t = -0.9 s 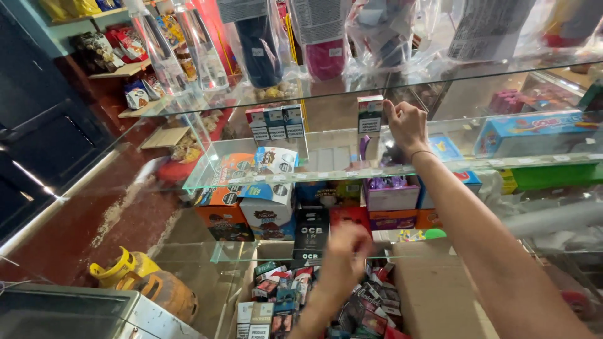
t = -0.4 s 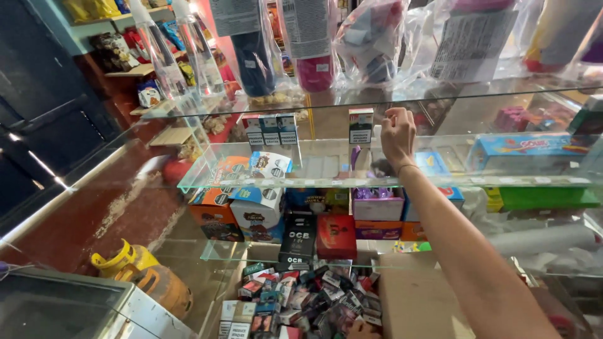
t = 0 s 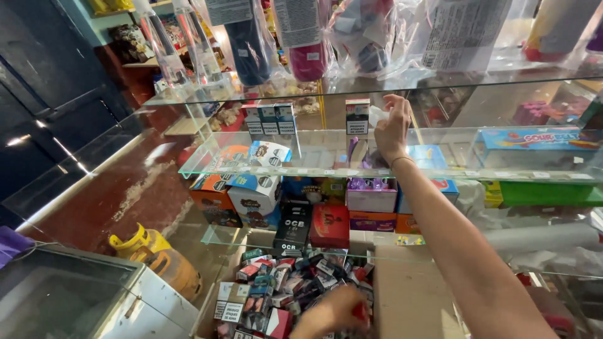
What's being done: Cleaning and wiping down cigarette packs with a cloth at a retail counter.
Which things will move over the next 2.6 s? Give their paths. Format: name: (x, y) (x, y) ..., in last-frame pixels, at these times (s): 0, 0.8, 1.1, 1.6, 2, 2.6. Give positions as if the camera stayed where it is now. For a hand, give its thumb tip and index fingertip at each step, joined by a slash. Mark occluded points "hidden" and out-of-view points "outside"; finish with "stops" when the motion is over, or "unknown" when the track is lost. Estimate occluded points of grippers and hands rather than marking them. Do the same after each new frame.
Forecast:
white wiping cloth: (378, 116) (376, 192) (363, 183) (356, 192) (378, 204) (372, 205)
red cigarette pack: (361, 312) (354, 197) (349, 209) (341, 221) (347, 205) (349, 216)
left hand: (362, 326)/(366, 312) (338, 171)/(367, 166) (335, 174)/(365, 175) (317, 181)/(350, 170) (333, 187)/(345, 163) (373, 231)/(340, 161)
right hand: (390, 124)/(386, 101) (375, 220)/(360, 202) (357, 206)/(342, 184) (349, 224)/(335, 203) (390, 227)/(377, 205) (381, 236)/(370, 213)

